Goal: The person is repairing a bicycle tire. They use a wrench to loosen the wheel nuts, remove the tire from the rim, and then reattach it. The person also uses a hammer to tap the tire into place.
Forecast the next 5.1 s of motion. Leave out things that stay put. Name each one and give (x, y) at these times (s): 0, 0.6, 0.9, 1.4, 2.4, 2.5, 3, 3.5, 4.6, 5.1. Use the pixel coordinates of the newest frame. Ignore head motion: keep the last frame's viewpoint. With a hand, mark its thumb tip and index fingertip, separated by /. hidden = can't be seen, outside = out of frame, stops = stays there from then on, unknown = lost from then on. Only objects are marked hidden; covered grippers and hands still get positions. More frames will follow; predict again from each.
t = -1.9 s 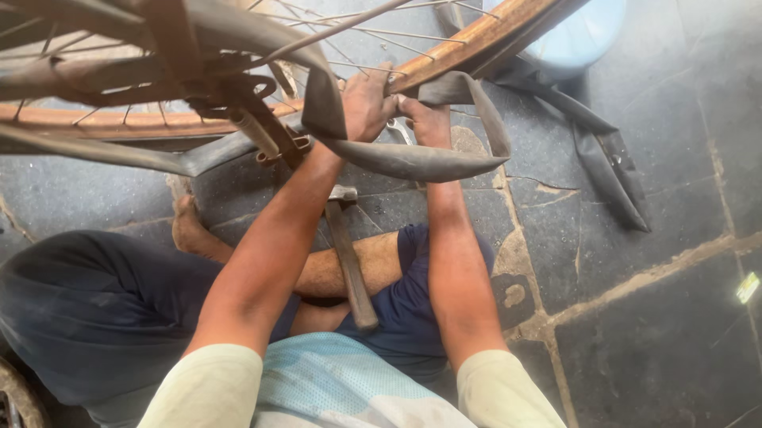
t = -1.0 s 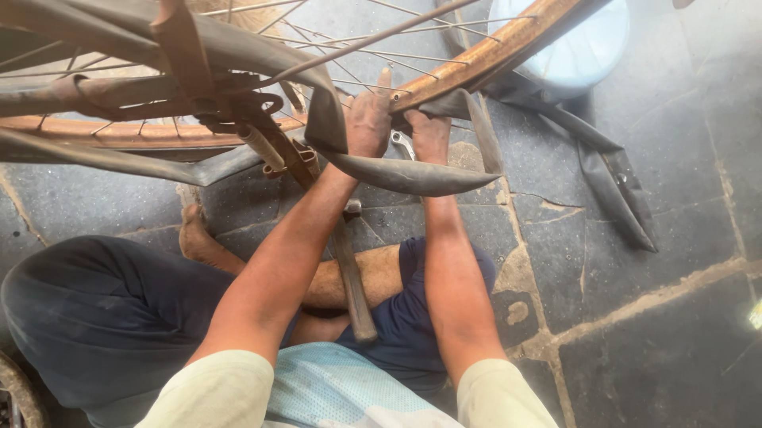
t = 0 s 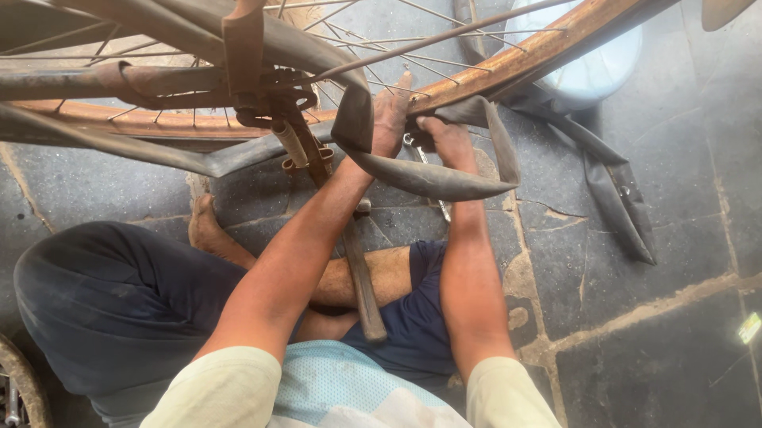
grey rubber inner tube: (423, 180) (411, 187) (414, 187) (420, 181) (451, 168) (454, 169) (459, 171) (456, 171) (453, 171) (456, 157)
left hand: (400, 96)/(399, 107) (407, 109)/(407, 98) (408, 107)/(407, 103) (402, 165)/(400, 133) (418, 148)/(418, 113) (417, 149)/(417, 115) (418, 143)/(419, 117) (381, 163)/(376, 128) (405, 130)/(402, 138) (400, 162)/(401, 121)
right hand: (424, 120)/(420, 122) (417, 123)/(408, 123) (420, 127)/(412, 120) (431, 119)/(427, 109) (459, 96)/(483, 69) (451, 88)/(470, 73) (442, 114)/(444, 98) (443, 111)/(445, 101) (430, 108)/(432, 101) (409, 118)/(422, 99)

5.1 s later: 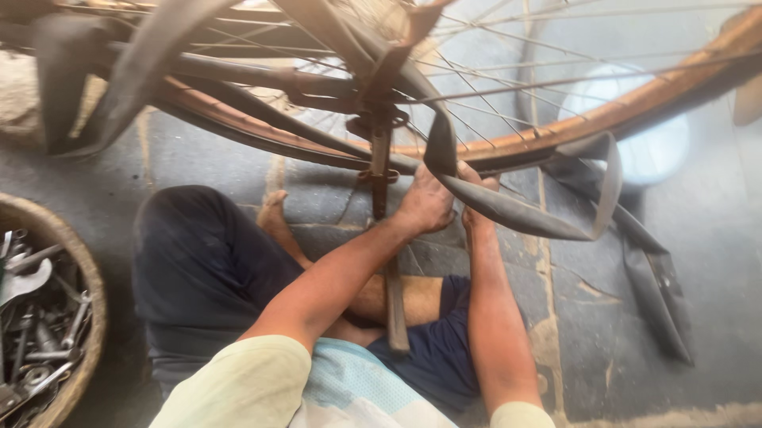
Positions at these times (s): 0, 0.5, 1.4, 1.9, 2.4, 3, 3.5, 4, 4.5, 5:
grey rubber inner tube: (500, 209) (527, 179) (538, 197) (520, 186) (523, 178) (504, 157) (482, 187) (461, 127) (443, 139) (286, 96)
rusty spoked bicycle wheel with tire: (500, 150) (513, 147) (520, 156) (514, 151) (511, 148) (462, 171) (509, 172) (502, 167) (520, 186) (513, 181)
left hand: (449, 204)/(458, 169) (426, 197)/(440, 167) (447, 211)/(447, 163) (454, 197)/(447, 180) (469, 213)/(462, 180) (430, 255)/(433, 230) (296, 102)/(256, 69) outside (324, 133)/(312, 64) (117, 98)/(32, 37)
right hand: (464, 168)/(479, 156) (511, 161)/(516, 150) (505, 167)/(508, 158) (502, 172)/(512, 166) (496, 176)/(496, 166) (500, 166)/(513, 155) (481, 174)/(490, 172) (497, 165)/(494, 160) (569, 172)/(598, 161) (554, 171)/(568, 163)

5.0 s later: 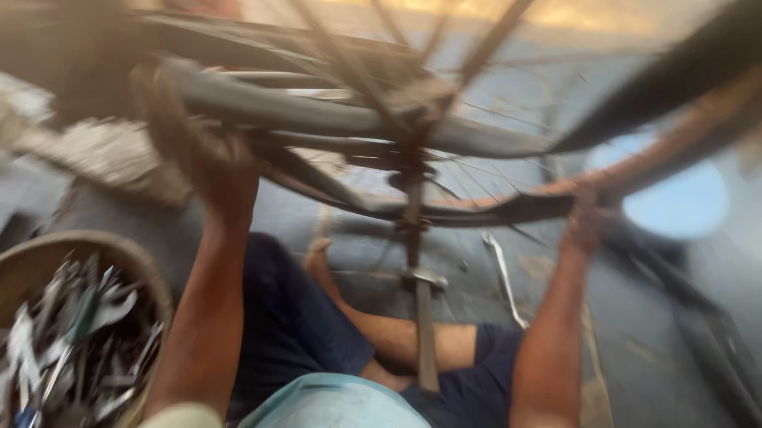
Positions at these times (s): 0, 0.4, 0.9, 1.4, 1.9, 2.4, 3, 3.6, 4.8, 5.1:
grey rubber inner tube: (333, 119) (472, 120) (474, 135) (462, 127) (465, 125) (458, 129) (344, 131) (228, 117) (458, 205) (462, 206)
rusty spoked bicycle wheel with tire: (542, 199) (555, 181) (543, 189) (553, 186) (557, 185) (546, 181) (548, 189) (555, 187) (543, 190) (537, 191)
left hand: (217, 123)/(176, 80) (520, 255)/(525, 203) (512, 229)/(515, 216) (532, 228)/(535, 207) (553, 224)/(559, 188) (553, 225)/(559, 192) (374, 261)/(379, 232) (253, 92)/(241, 77) (520, 240)/(521, 220) (551, 228)/(558, 208)
right hand: (580, 186)/(597, 181) (583, 170)/(604, 164) (585, 177)/(603, 171) (582, 178)/(598, 171) (618, 201)/(598, 181) (612, 198)/(580, 176) (668, 170)/(646, 148) (569, 187)/(595, 174) (580, 191)/(599, 178) (574, 190)/(582, 182)

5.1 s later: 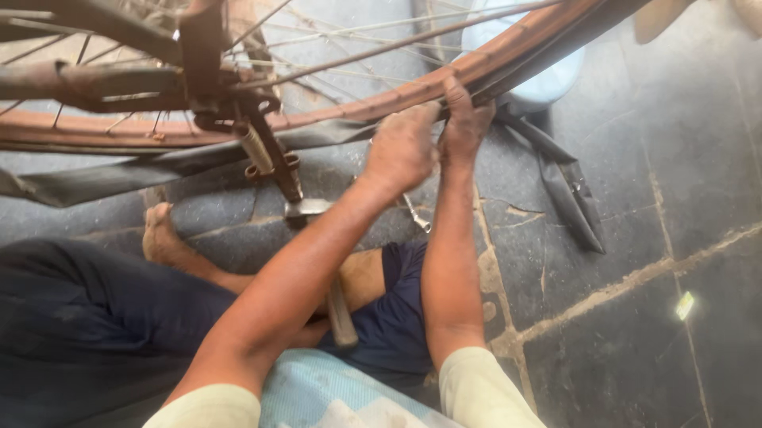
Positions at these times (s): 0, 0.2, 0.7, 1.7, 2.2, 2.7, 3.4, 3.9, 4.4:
grey rubber inner tube: (327, 133) (323, 135) (361, 124) (331, 133) (325, 126) (317, 123) (253, 111) (235, 135) (312, 131)
rusty spoked bicycle wheel with tire: (411, 95) (409, 97) (426, 90) (436, 91) (426, 86) (414, 88) (413, 90) (431, 75) (412, 97)
left hand: (434, 141)/(437, 114) (423, 144)/(421, 111) (351, 200)/(338, 150) (393, 164)/(376, 109) (395, 150)/(388, 117) (426, 158)/(420, 99) (393, 181)/(393, 132) (374, 171)/(357, 115) (387, 153)/(377, 110)
right hand: (452, 87)/(459, 73) (457, 88)/(459, 77) (541, 51)/(507, 34) (476, 78)/(498, 67) (468, 70)/(492, 53) (473, 73)/(496, 55) (450, 82)/(450, 70) (485, 60)/(504, 54) (442, 89)/(461, 72)

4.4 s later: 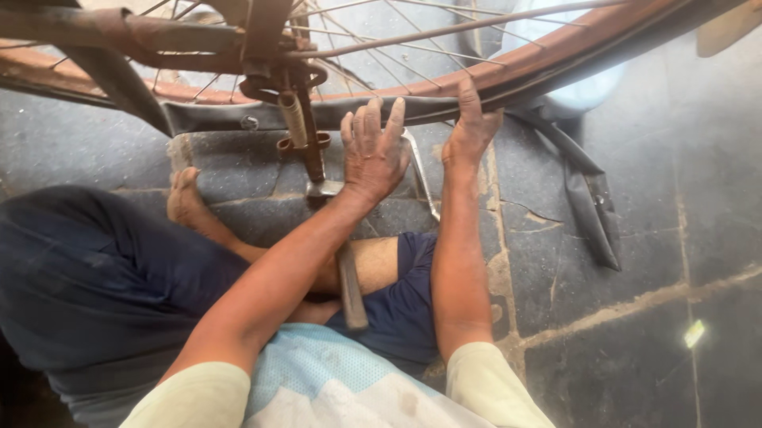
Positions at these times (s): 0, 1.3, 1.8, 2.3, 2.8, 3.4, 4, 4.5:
grey rubber inner tube: (333, 114) (333, 122) (263, 118) (260, 112) (408, 97) (401, 105) (380, 137) (392, 118)
rusty spoked bicycle wheel with tire: (435, 92) (431, 96) (414, 96) (393, 98) (497, 62) (273, 115) (269, 120) (281, 100)
left hand: (404, 144)/(400, 100) (392, 159)/(391, 134) (395, 159)/(389, 121) (370, 177)/(372, 134) (276, 230)/(272, 187) outside outside outside
right hand: (465, 86)/(485, 73) (458, 105)/(470, 85) (452, 101)/(464, 76) (417, 87)/(428, 72) (596, 48)/(646, 21) (501, 73)/(502, 50) (477, 92)/(488, 56) (518, 71)/(506, 36)

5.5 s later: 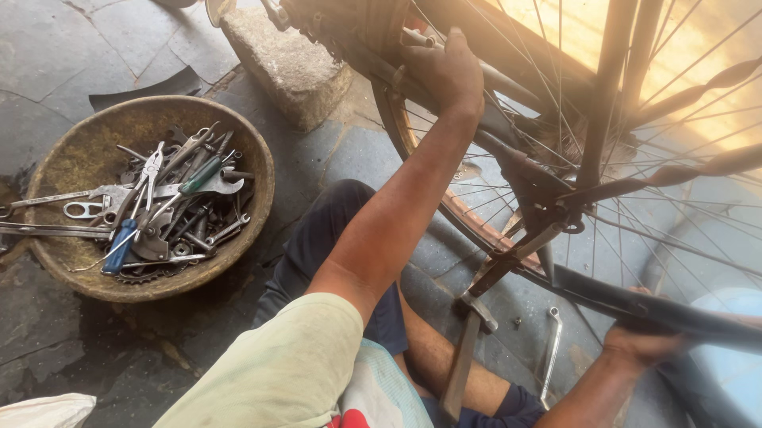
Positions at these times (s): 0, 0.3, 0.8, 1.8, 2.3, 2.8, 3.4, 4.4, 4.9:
grey rubber inner tube: (595, 294) (618, 305) (637, 293) (652, 321) (611, 308) (597, 305) (567, 293) (578, 291) (569, 291)
rusty spoked bicycle wheel with tire: (482, 234) (486, 239) (476, 230) (712, 327) (650, 317) (661, 319) (672, 329) (666, 319) (652, 316)
left hand: (456, 29)/(429, 36) (470, 32)/(421, 22) (393, 113)/(377, 99) (587, 347)/(634, 308) (597, 359)/(639, 329) (604, 371)/(640, 322) (631, 368)/(659, 342) (730, 395)/(757, 345) (741, 420)/outside
right hand: (711, 340)/(668, 303) (737, 344)/(710, 310) (683, 327)/(680, 288) (734, 351)/(752, 347) (675, 338)/(675, 329) (749, 341)/outside (715, 364)/outside (709, 390)/(702, 355) (705, 356)/(703, 340)

